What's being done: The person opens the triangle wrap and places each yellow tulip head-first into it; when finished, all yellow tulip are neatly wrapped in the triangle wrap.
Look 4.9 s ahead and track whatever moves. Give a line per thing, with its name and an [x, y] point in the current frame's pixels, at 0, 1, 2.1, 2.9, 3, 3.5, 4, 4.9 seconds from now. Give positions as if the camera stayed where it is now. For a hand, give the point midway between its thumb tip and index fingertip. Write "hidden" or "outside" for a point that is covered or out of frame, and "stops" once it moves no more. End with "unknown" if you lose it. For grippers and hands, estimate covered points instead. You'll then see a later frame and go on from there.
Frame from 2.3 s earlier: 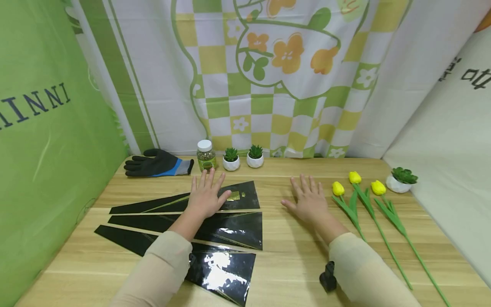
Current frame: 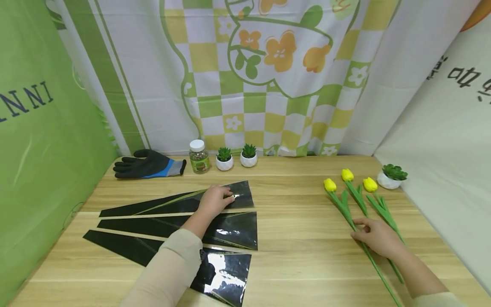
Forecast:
yellow tulip: [354, 227] [316, 182] [282, 183] [272, 190] [272, 190] [272, 190] [272, 190] [253, 196]
right hand: [352, 225] [315, 182] [280, 183] [268, 190] [268, 191] [282, 182] [281, 188] [260, 194]

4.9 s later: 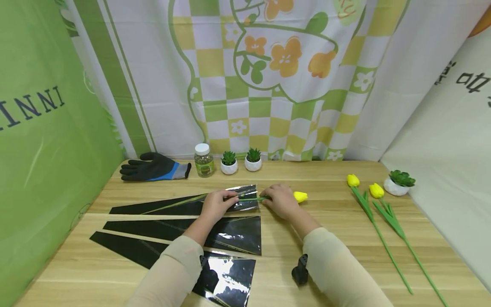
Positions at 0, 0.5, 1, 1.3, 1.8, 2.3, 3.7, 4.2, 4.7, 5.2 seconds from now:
yellow tulip: [257, 200] [255, 201] [254, 201] [254, 201] [242, 198] [227, 201] [208, 202] [205, 203] [205, 203] [203, 200]
right hand: [265, 198] [268, 196] [300, 192] [300, 198] [288, 193] [272, 193] [256, 196] [255, 196] [276, 194] [315, 200]

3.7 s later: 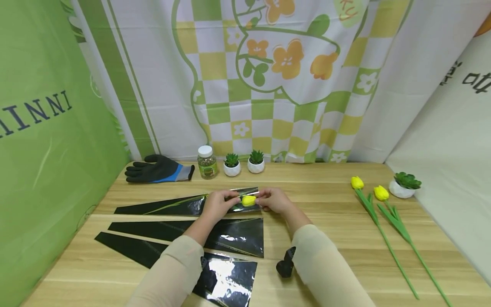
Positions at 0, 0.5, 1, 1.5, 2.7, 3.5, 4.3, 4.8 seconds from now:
yellow tulip: [210, 204] [208, 204] [207, 205] [206, 201] [204, 195] stops
yellow tulip: [379, 227] [379, 227] [379, 227] [379, 227] [380, 230] [362, 222] [323, 203] [317, 200]
black triangular flower wrap: [196, 206] [196, 206] [196, 205] [194, 202] [192, 197] stops
left hand: [244, 196] [245, 196] [246, 199] [245, 196] [242, 187] [250, 216] [250, 230] [251, 230]
right hand: [258, 198] [258, 198] [278, 196] [318, 202] [380, 230] [365, 222] [324, 205] [316, 204]

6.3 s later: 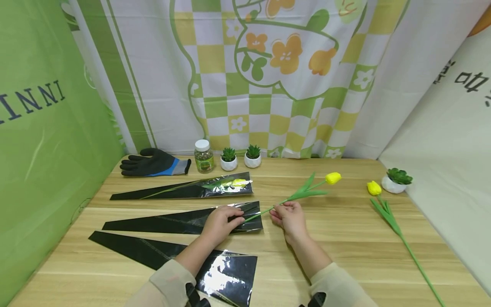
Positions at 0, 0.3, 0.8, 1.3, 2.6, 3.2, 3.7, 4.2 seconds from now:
yellow tulip: [282, 202] [279, 204] [279, 208] [278, 211] [268, 215] [254, 218] stops
right hand: [281, 203] [277, 205] [279, 211] [282, 213] [288, 211] [278, 212] [307, 209] [305, 211]

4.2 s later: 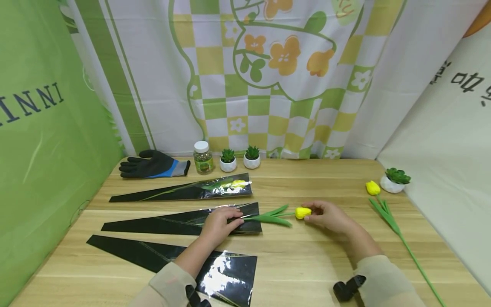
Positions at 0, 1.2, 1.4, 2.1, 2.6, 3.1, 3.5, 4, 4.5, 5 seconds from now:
yellow tulip: [252, 218] [215, 219] [210, 220] [201, 221] [198, 219] [197, 212] stops
black triangular flower wrap: [191, 223] [192, 223] [192, 223] [191, 222] [189, 220] [188, 213] stops
left hand: [248, 216] [248, 213] [248, 213] [248, 213] [246, 211] [243, 204] [243, 202] [243, 201] [240, 205] [240, 227]
right hand: [304, 211] [269, 212] [264, 212] [257, 215] [277, 212] [330, 210] [372, 217] [399, 234] [402, 239] [393, 233]

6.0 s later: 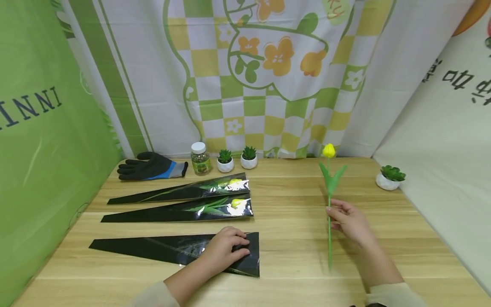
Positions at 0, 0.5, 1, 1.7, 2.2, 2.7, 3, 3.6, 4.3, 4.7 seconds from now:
yellow tulip: [329, 203] [316, 200] [311, 200] [295, 211] [278, 218] [275, 220] [274, 221] [275, 219] [276, 220] [277, 223]
left hand: [253, 246] [254, 240] [253, 234] stops
right hand: [330, 204] [314, 201] [309, 201] [293, 211] [278, 218] [277, 220] [277, 222] [288, 212] [289, 211] [291, 216]

